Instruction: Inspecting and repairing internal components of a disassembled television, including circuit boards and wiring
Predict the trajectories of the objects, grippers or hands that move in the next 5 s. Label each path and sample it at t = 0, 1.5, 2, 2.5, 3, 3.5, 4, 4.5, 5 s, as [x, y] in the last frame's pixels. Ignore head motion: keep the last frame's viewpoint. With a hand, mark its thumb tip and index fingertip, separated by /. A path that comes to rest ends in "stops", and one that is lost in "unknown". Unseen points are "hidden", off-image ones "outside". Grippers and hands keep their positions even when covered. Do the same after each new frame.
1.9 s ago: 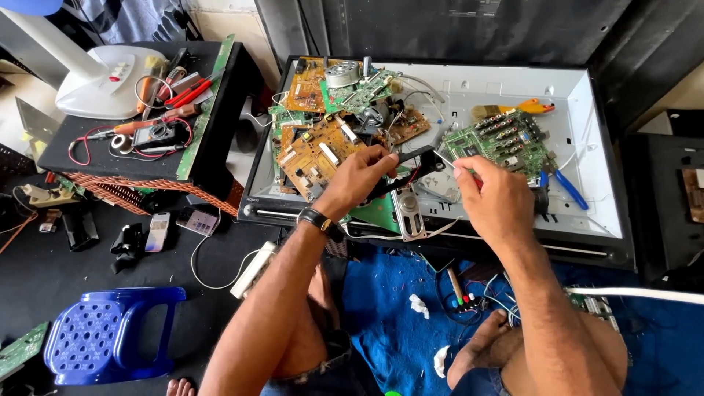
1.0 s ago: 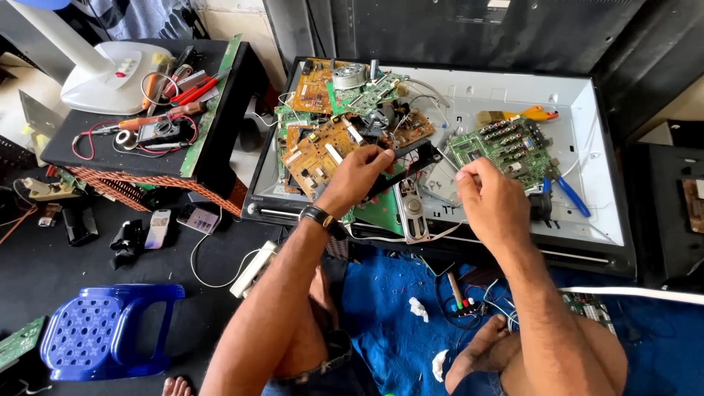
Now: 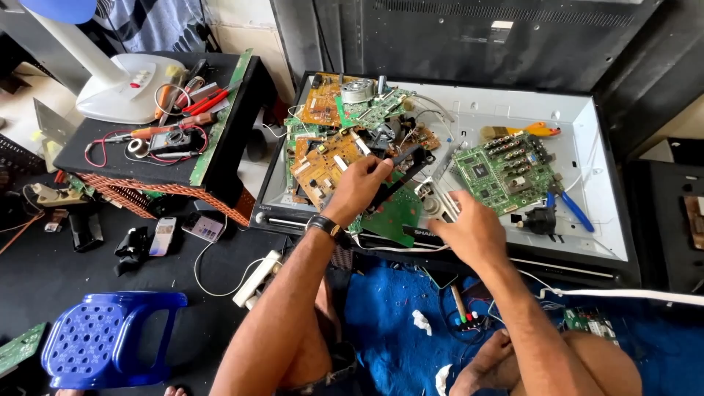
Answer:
black plastic speaker bracket: [400, 175] [431, 188] [430, 186] [426, 189] hidden hidden hidden hidden hidden
oval TV speaker: [437, 204] [446, 189] [445, 190] [441, 187] [445, 186] [444, 191] [440, 193] [443, 194] [414, 175]
red-handled screwdriver: hidden [460, 195] [461, 198] [479, 193] [498, 181] [486, 181] [481, 183] [484, 184] [500, 170]
left hand: [389, 162]/[390, 181] [433, 186]/[431, 177] [432, 185]/[431, 171] [424, 179]/[433, 167] [436, 194]/[440, 169] [437, 192]/[439, 172] [437, 188]/[446, 170] [438, 186]/[447, 170] [409, 163]/[420, 155]
right hand: [424, 224]/[447, 203] [443, 197]/[452, 174] [438, 204]/[453, 173] [451, 196]/[460, 175] [473, 179]/[483, 172] [456, 183]/[466, 178] [453, 187]/[464, 182] [453, 188]/[462, 184] [494, 174]/[486, 170]

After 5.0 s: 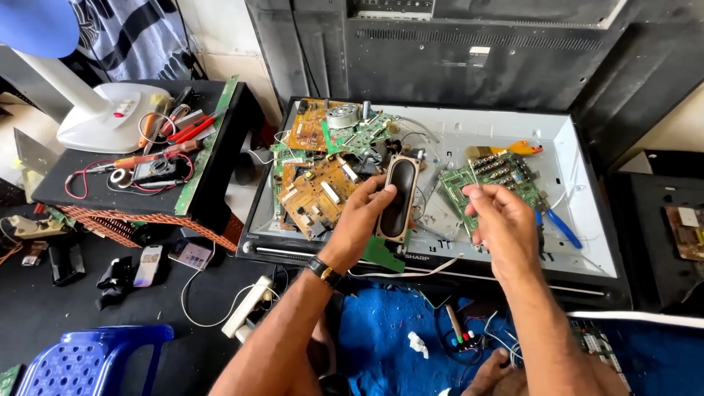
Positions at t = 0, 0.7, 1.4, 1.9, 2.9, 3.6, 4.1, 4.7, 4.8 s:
oval TV speaker: [398, 198] [399, 203] [401, 205] [419, 223] [422, 230] [424, 230] [428, 212] stops
red-handled screwdriver: [480, 190] hidden hidden [501, 201] [500, 205] [492, 207] [485, 205] stops
left hand: [392, 187]/[403, 178] [396, 194]/[399, 182] [382, 191]/[392, 186] [410, 206]/[422, 205] [408, 206]/[423, 213] [412, 212]/[425, 213] [417, 210]/[417, 198] [420, 207]/[423, 198] [418, 208]/[424, 202]
right hand: [474, 194]/[467, 190] [444, 219]/[446, 220] [450, 210]/[450, 208] [462, 201]/[467, 189] [455, 206]/[460, 200] [451, 202]/[456, 198] stops

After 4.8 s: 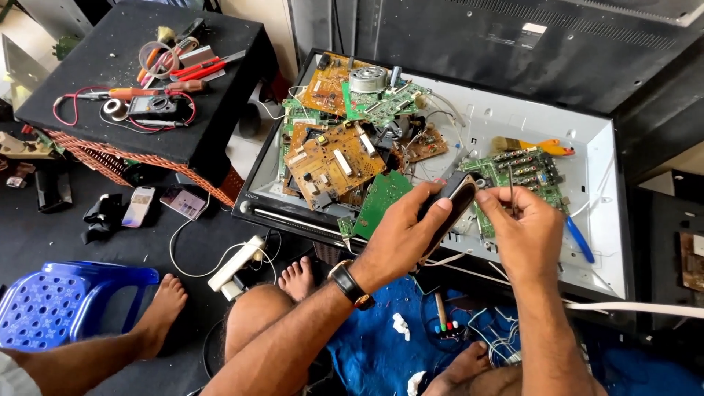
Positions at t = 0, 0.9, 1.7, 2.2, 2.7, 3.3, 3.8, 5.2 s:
oval TV speaker: [448, 209] [430, 208] [431, 209] [434, 210] [433, 210] [423, 203] [423, 202] [414, 199]
red-handled screwdriver: [513, 205] [522, 184] [539, 206] [533, 204] [530, 202] [508, 202] [504, 200] [497, 205]
left hand: [446, 201]/[450, 194] [430, 201]/[431, 194] [434, 219]/[429, 190] [435, 222]/[431, 191] [434, 222]/[431, 191] [425, 216]/[420, 183] [423, 218]/[416, 183] [415, 216]/[409, 179]
right hand: [477, 197]/[482, 200] [510, 199]/[524, 153] [538, 196]/[527, 196] [533, 192]/[519, 194] [525, 195]/[560, 180] [500, 202]/[512, 200] [501, 208]/[522, 190] [493, 205]/[504, 211]

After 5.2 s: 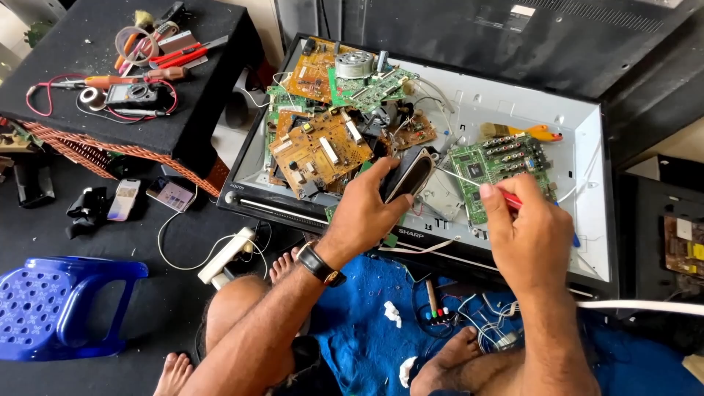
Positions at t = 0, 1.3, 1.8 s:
right hand: [487, 189]/[498, 195] [484, 189]/[503, 192] [487, 206]/[509, 185]

